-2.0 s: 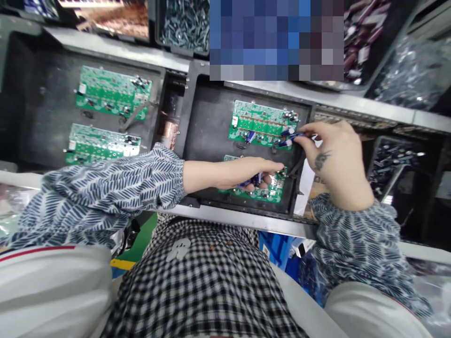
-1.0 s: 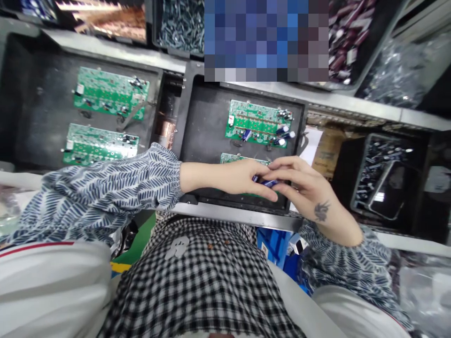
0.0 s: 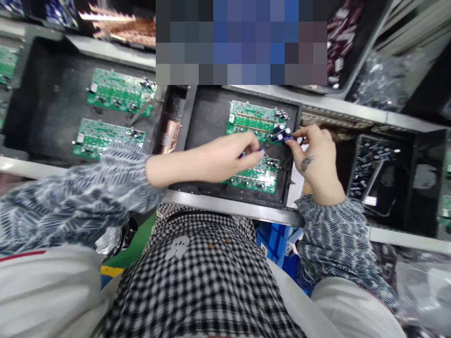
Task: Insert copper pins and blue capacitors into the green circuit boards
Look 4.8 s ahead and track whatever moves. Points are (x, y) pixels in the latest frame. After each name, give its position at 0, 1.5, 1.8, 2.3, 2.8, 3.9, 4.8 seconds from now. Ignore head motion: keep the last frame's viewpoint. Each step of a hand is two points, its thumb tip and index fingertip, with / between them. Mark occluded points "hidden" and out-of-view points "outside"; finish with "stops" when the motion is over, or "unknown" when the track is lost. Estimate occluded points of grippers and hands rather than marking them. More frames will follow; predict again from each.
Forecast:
handful of blue capacitors: (252, 151) (245, 200) (251, 208) (235, 220) (237, 218) (237, 187) (285, 72)
blue capacitor: hidden hidden (261, 208) (274, 186) (271, 186) (276, 190) (276, 190)
blue capacitor: hidden hidden hidden hidden hidden (281, 183) (295, 185)
left hand: (258, 157)/(253, 159) (266, 211)/(258, 207) (261, 218)/(253, 210) (259, 203)/(260, 212) (253, 208)/(263, 210) (250, 182)/(257, 185) (296, 91)/(293, 84)
right hand: (287, 142)/(290, 140) (269, 181)/(269, 176) (255, 214)/(254, 202) (271, 190)/(275, 186) (272, 193)/(268, 192) (279, 186)/(280, 182) (316, 197)/(320, 192)

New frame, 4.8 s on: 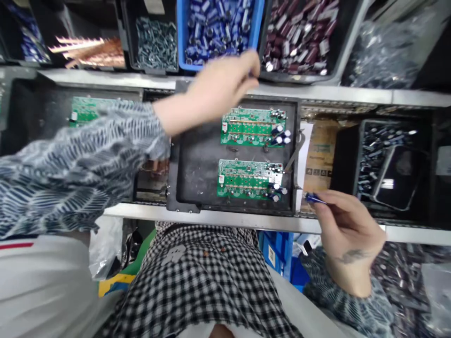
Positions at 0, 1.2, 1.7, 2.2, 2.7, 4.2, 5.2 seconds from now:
black tray with two green circuit boards: (67, 127) (67, 127) (67, 127) (67, 127) (67, 127) (67, 127) (91, 138)
black tray with two green circuit boards: (234, 150) (234, 150) (234, 150) (234, 150) (234, 150) (234, 150) (215, 151)
blue capacitor: (311, 198) (283, 196) hidden hidden hidden hidden hidden
handful of maroon capacitors: hidden (316, 38) (218, 183) (184, 192) (179, 183) (145, 201) hidden
maroon capacitor: hidden hidden (241, 164) (239, 134) (228, 140) (229, 136) (229, 136)
maroon capacitor: hidden hidden hidden hidden hidden (247, 136) (227, 141)
left hand: (264, 92)/(263, 84) (333, 6)/(325, 34) (242, 144)/(229, 172) (195, 172)/(199, 182) (189, 166)/(193, 180) (151, 194)/(161, 190) (144, 200)/(153, 181)
right hand: (307, 204)/(310, 198) (284, 202)/(284, 193) (219, 188)/(205, 184) (213, 139)/(215, 135) (206, 143)/(202, 138) (243, 139)/(245, 138) (222, 144)/(226, 137)

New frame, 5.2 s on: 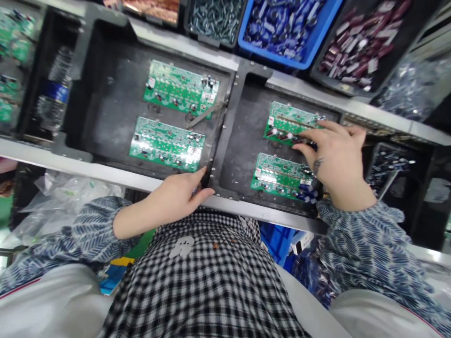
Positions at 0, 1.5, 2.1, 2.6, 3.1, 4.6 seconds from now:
black tray with two green circuit boards: (149, 105) (281, 142) stops
black tray with two green circuit boards: (278, 147) (400, 175) stops
handful of maroon capacitors: hidden (285, 222) (279, 183) (289, 174) (285, 164) hidden
maroon capacitor: hidden hidden hidden (291, 172) (293, 135) (292, 136)
left hand: (210, 188)/(206, 168) (318, 254)/(311, 183) (288, 186)/(294, 184) (294, 160)/(288, 180) (278, 177)/(275, 179) unknown
right hand: (293, 143)/(295, 136) (306, 234)/(291, 229) (308, 138)/(301, 138) (300, 171)/(297, 153) (293, 135)/(288, 134) (281, 178)/(276, 174)

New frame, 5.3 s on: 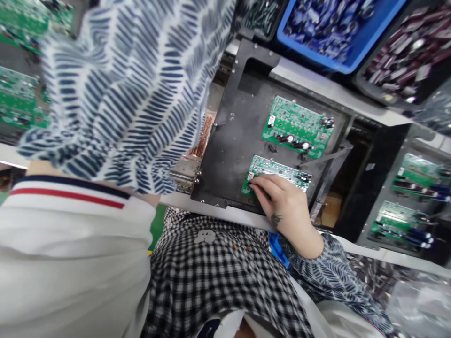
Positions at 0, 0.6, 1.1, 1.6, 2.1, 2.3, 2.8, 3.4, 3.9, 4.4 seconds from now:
small dark capacitor: hidden (300, 129) (312, 187) (329, 128) (327, 129) (328, 127) hidden hidden hidden hidden
small dark capacitor: hidden hidden hidden hidden hidden hidden (326, 159) (353, 178) (312, 190) (308, 183)
right hand: (252, 186)/(249, 182) (248, 186)/(245, 182) (318, 183)/(311, 179) (327, 130)/(333, 121) (330, 132)/(342, 113) (333, 131)/(341, 111) (337, 158)/(326, 148) (352, 179)/(358, 181) (314, 191)/(313, 193) (312, 185)/(310, 189)

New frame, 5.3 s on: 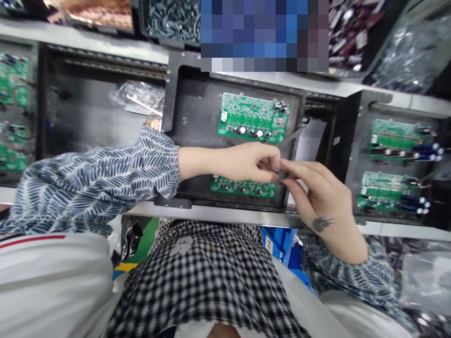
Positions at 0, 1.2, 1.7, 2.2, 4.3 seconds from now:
small dark green capacitor: (280, 173) (284, 111) (285, 111) (284, 112) hidden
left hand: (273, 182)/(273, 174) (195, 32)/(196, 14) (293, 68)/(264, 93) (269, 153)/(271, 154) unknown
right hand: (286, 181)/(274, 165) (284, 114)/(291, 98) (286, 114)/(290, 100) (285, 116)/(287, 104) (279, 169)/(273, 167)

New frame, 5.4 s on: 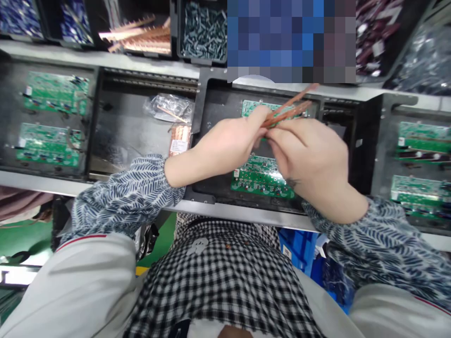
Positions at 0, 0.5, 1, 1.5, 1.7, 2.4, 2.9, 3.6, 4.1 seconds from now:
bunch of copper pin strips: (289, 107) (258, 72) (249, 75) (275, 99) (269, 96) (251, 84) (277, 112) (279, 105) (218, 34)
copper pin strip: (289, 115) (267, 118) (265, 117) (266, 118) stops
copper pin strip: hidden (256, 97) (245, 99) (264, 123) (265, 123) (266, 128) hidden hidden hidden
copper pin strip: hidden hidden hidden hidden hidden (256, 107) (255, 171) (259, 170) (259, 170)
copper pin strip: hidden hidden hidden hidden hidden hidden hidden (274, 134) (259, 179)
left hand: (260, 136)/(266, 128) (244, 83)/(252, 90) (238, 88)/(243, 88) (263, 111)/(265, 118) (258, 107)/(261, 112) (245, 93)/(247, 104) (252, 122)/(260, 124) (259, 119)/(265, 119) (205, 51)/(217, 54)
right hand: (270, 140)/(260, 140) (280, 119)/(274, 120) (274, 120)/(271, 121) (274, 128)/(267, 125) (283, 128)/(277, 127) (280, 132)/(272, 134) (272, 175)/(259, 173) (289, 159)/(284, 144) (271, 184)/(263, 183)

